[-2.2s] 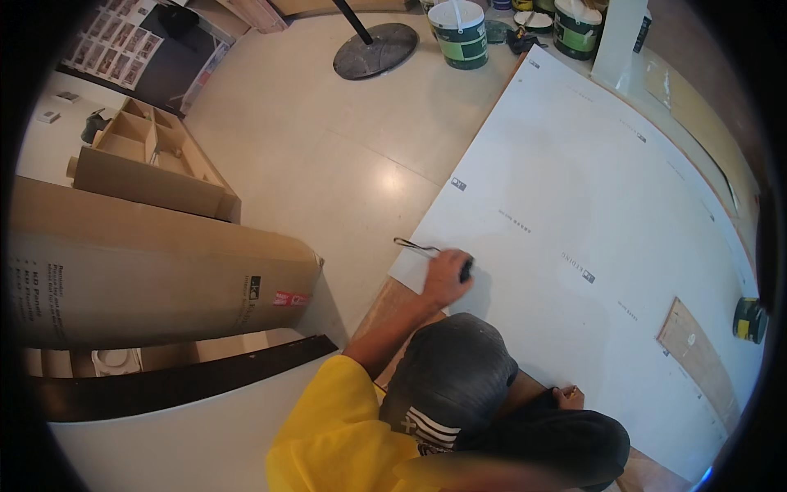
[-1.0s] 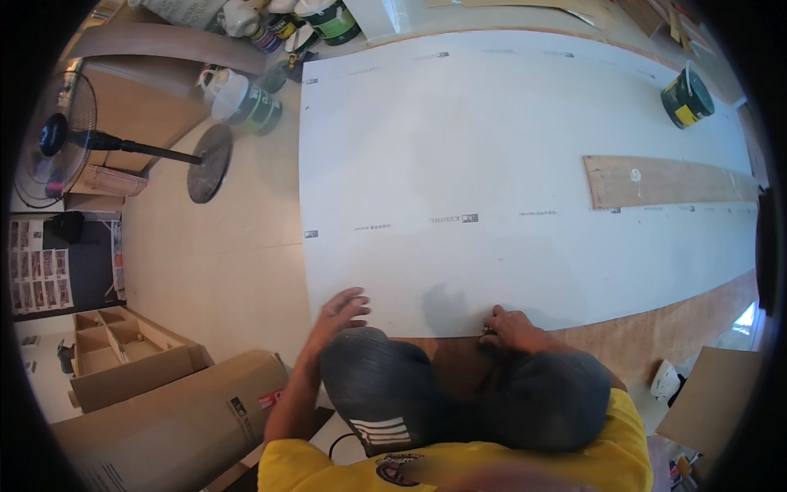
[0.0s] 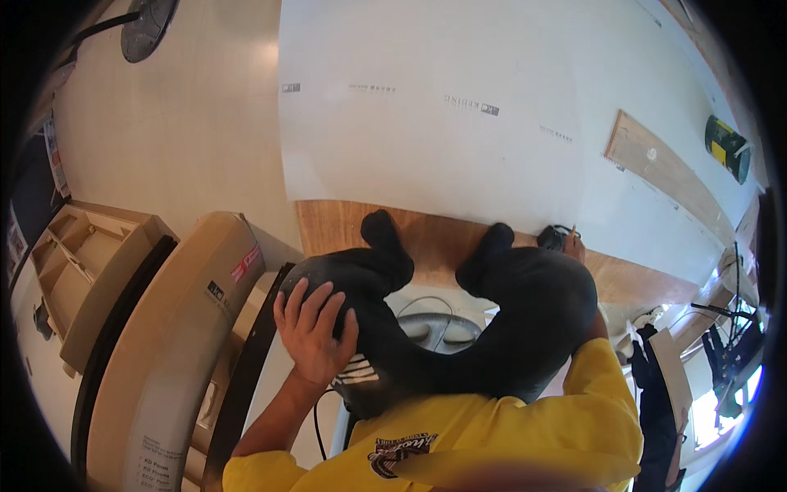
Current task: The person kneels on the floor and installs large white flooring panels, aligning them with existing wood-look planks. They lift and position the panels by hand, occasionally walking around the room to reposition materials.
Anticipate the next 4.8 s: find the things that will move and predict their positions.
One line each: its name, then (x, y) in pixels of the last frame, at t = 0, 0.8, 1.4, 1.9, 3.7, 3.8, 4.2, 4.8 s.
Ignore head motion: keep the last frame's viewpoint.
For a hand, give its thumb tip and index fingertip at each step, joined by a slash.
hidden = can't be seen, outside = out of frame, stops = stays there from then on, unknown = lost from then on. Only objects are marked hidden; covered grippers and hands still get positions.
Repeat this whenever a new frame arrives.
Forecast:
black tape measure: (552, 239) (566, 281) (566, 281) (566, 281) (566, 281) (566, 281) (566, 281) hidden
yellow pencil: (573, 235) (612, 271) (612, 271) (612, 271) (612, 271) (612, 271) (612, 271) hidden
left hand: (347, 315)/(340, 298) (401, 382)/(391, 361) (270, 381)/(261, 354) unknown
right hand: (554, 239)/(566, 237) (583, 365)/(580, 351) (659, 371)/(659, 345) (702, 63)/(686, 81) (46, 387)/(67, 354) unknown

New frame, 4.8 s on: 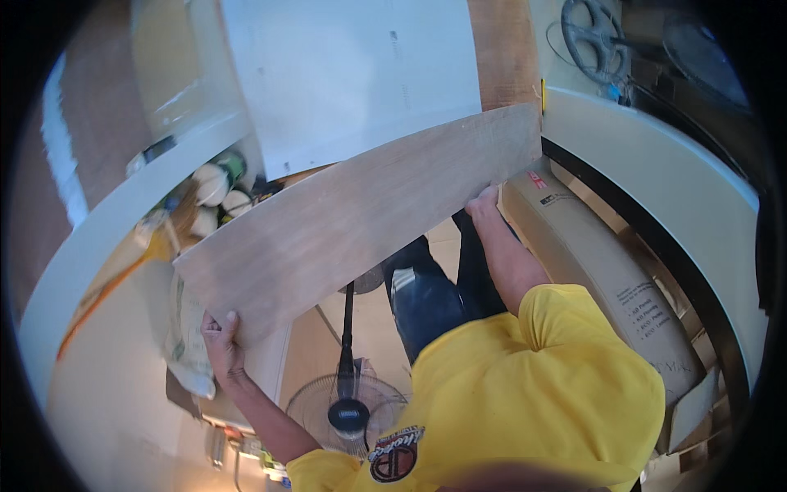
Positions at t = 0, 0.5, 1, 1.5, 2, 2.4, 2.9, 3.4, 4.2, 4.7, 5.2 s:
wide plywood plank: (366, 207) (405, 136) (388, 143) (386, 135) (384, 134) (384, 136) (383, 136) (382, 138) (383, 139) (384, 142) (400, 144)
left hand: (232, 315)/(221, 296) (279, 175)/(265, 175) (278, 162)/(265, 171) (257, 157)/(250, 165) (257, 154)/(248, 164) (259, 156)/(248, 167) (261, 161)/(253, 174) (262, 163)/(253, 173) (264, 165)/(255, 172) (263, 165)/(254, 173) (255, 175)/(247, 183)
right hand: (488, 173)/(473, 169) (433, 159)/(438, 159) (532, 118)/(542, 121) (513, 114)/(527, 115) (510, 112)/(524, 112) (511, 113)/(525, 113) (509, 114)/(524, 113) (509, 115)/(524, 113) (512, 116)/(527, 115) (511, 117)/(525, 116) (505, 121)/(521, 118)

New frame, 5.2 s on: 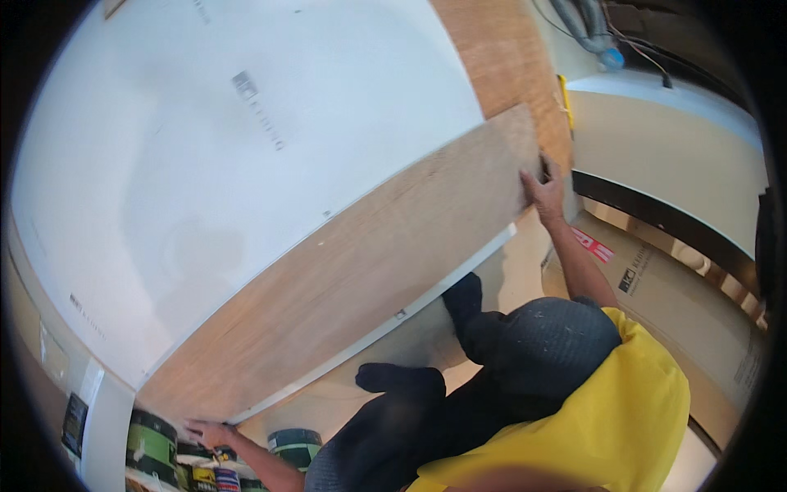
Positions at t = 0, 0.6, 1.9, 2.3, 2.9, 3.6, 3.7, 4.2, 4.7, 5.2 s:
wide plywood plank: (357, 268) (355, 269) (355, 276) (354, 271) (355, 271) (355, 272) (354, 271) (353, 272) (309, 304) (302, 305)
right hand: (523, 173)/(540, 155) (529, 164)/(537, 156) (527, 168)/(535, 157) (528, 165)/(535, 155) (529, 166)/(535, 156) (529, 164)/(536, 154) (528, 165)/(536, 154) (531, 164)/(538, 156) (539, 155)/(541, 149) (542, 152)/(544, 147)

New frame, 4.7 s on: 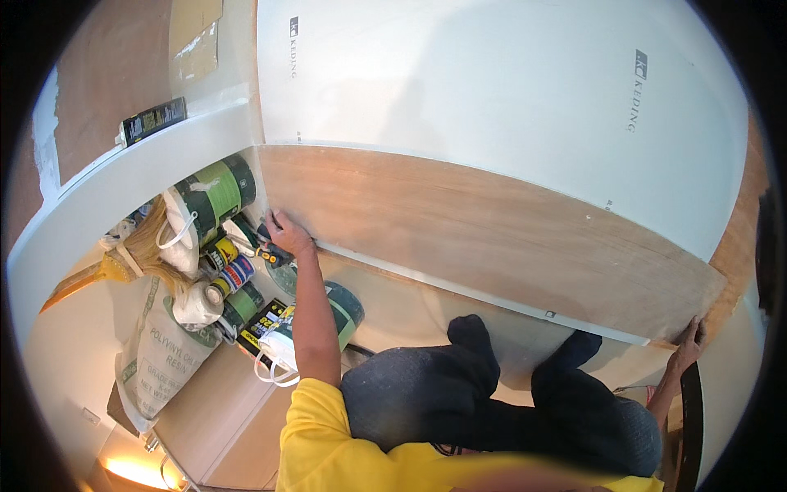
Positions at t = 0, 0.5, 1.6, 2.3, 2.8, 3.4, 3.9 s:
wide plywood plank: (498, 234) (492, 228) (492, 229) (496, 233) (552, 254) stops

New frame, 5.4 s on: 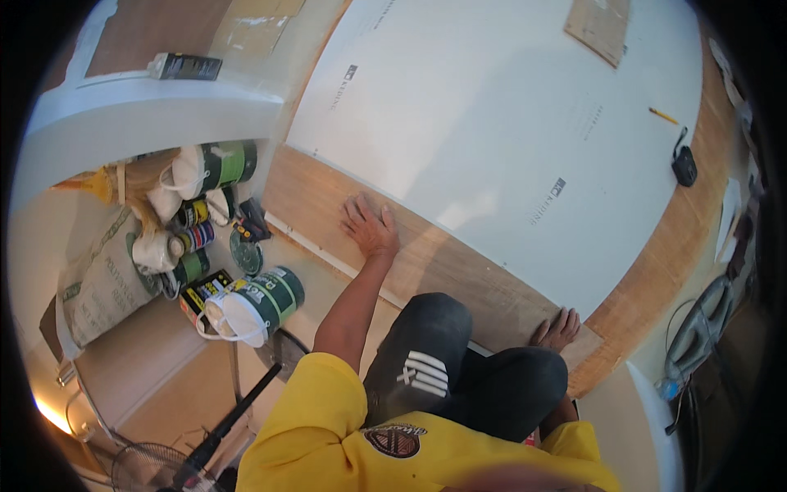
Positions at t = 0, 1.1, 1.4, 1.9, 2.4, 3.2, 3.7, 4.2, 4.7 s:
left hand: (385, 209)/(356, 196) (393, 218)/(362, 203) (396, 217)/(365, 200) (397, 213)/(367, 197) (395, 212)/(367, 197) (393, 211)/(375, 194) (449, 304)/(433, 274) (452, 307)/(435, 278) (445, 294)/(424, 260)
right hand: (548, 321)/(566, 310) (563, 325)/(574, 311) (517, 315)/(524, 299) (483, 288)/(490, 273) (504, 312)/(514, 295) (509, 347)/(555, 336) (513, 343)/(557, 331) stops

